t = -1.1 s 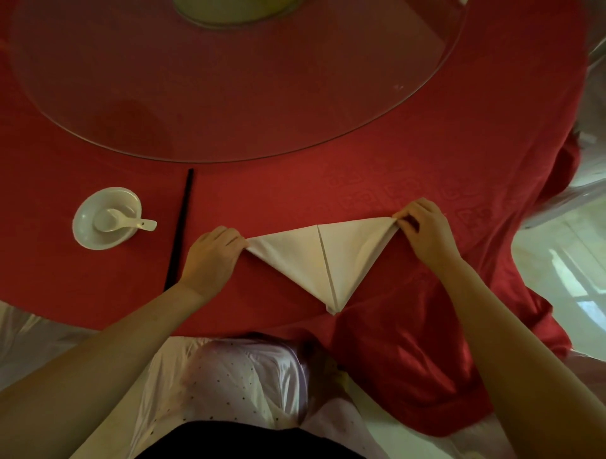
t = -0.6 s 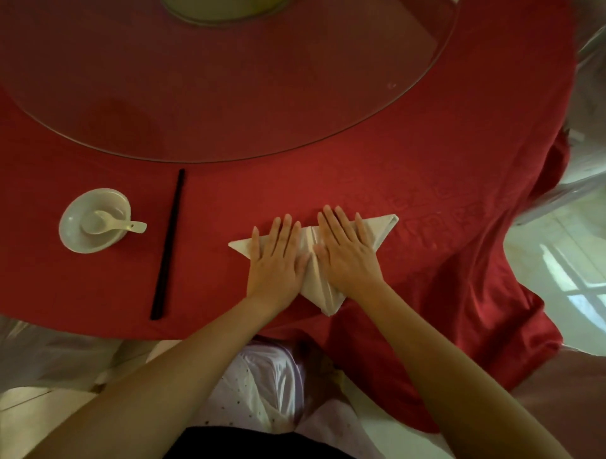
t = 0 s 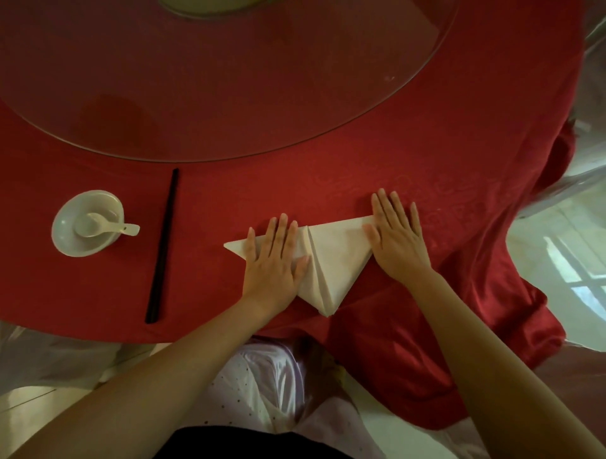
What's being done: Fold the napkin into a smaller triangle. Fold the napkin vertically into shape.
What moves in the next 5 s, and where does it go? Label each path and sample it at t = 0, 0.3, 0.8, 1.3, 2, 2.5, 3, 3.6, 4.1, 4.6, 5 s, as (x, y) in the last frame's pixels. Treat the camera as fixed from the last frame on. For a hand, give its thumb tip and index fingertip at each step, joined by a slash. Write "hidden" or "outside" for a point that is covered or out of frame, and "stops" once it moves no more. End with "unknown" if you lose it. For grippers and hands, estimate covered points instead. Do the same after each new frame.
white cloth napkin: (320, 257) (317, 248) (318, 251) (312, 252) (317, 258) (317, 247) (316, 225) (292, 212) (291, 215) (294, 216) (287, 218)
left hand: (305, 255)/(289, 222) (347, 289)/(344, 251) (341, 291)/(341, 257) (346, 296)/(344, 257) (319, 235)/(319, 231) (332, 240)/(360, 197) (299, 215)/(309, 206) (250, 239)/(247, 217) (245, 238)/(244, 231) (279, 216)/(266, 191) (271, 219)/(265, 191)
right hand: (368, 223)/(375, 195) (399, 218)/(396, 207) (398, 219)/(399, 218) (362, 239)/(365, 208) (319, 277)/(346, 239) (306, 266)/(344, 219) (332, 221)/(326, 215) (348, 220)/(347, 211) (352, 227)/(351, 226) (353, 232)/(351, 228) (300, 212)/(306, 185)

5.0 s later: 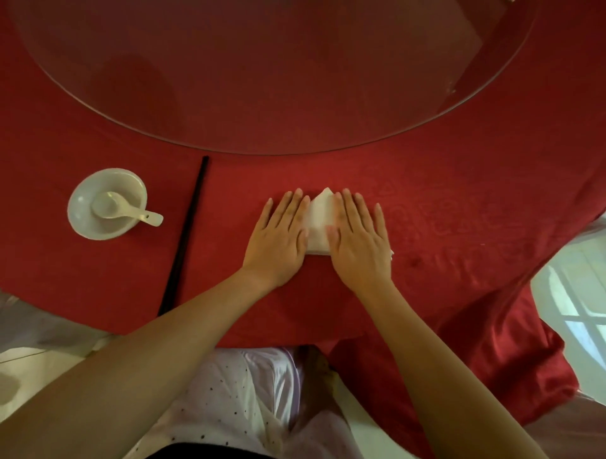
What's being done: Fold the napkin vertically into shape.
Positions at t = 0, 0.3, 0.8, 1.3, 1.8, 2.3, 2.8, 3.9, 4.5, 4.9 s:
white cloth napkin: (320, 228) (329, 228) (341, 232) (328, 228) (325, 228) (327, 228) (319, 221) (243, 230) (233, 227) (240, 221)
left hand: (303, 228)/(300, 196) (305, 229)/(297, 195) (341, 229)/(339, 191) (304, 226)/(295, 192) (297, 226)/(294, 192) (292, 226)/(300, 200) (293, 220)/(294, 207) (234, 176)/(255, 188) (205, 217)/(217, 207) (233, 261)/(226, 248)
right hand: (335, 225)/(345, 196) (375, 234)/(385, 208) (377, 235)/(390, 207) (387, 226)/(403, 200) (350, 223)/(356, 195) (367, 232)/(367, 216) (356, 243)/(367, 241) (232, 281)/(245, 287) (271, 240)/(269, 218) (264, 190)/(236, 170)

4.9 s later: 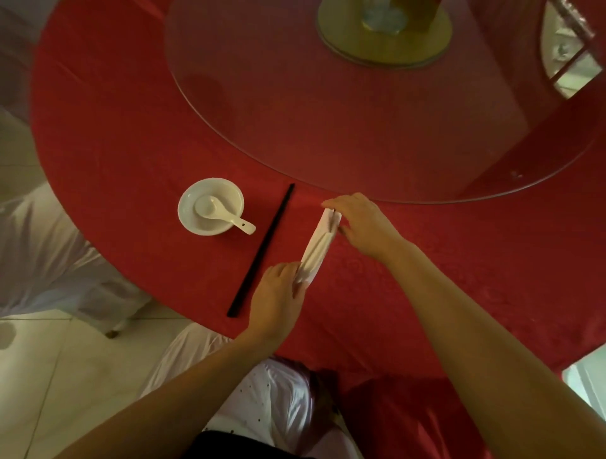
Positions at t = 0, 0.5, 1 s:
white cloth napkin: (318, 246) (302, 248) (307, 250)
left hand: (305, 279)/(301, 266) (280, 285)/(278, 276) (285, 290)/(277, 287)
right hand: (343, 225)/(323, 202) (333, 223)/(324, 222) (345, 225)/(336, 225)

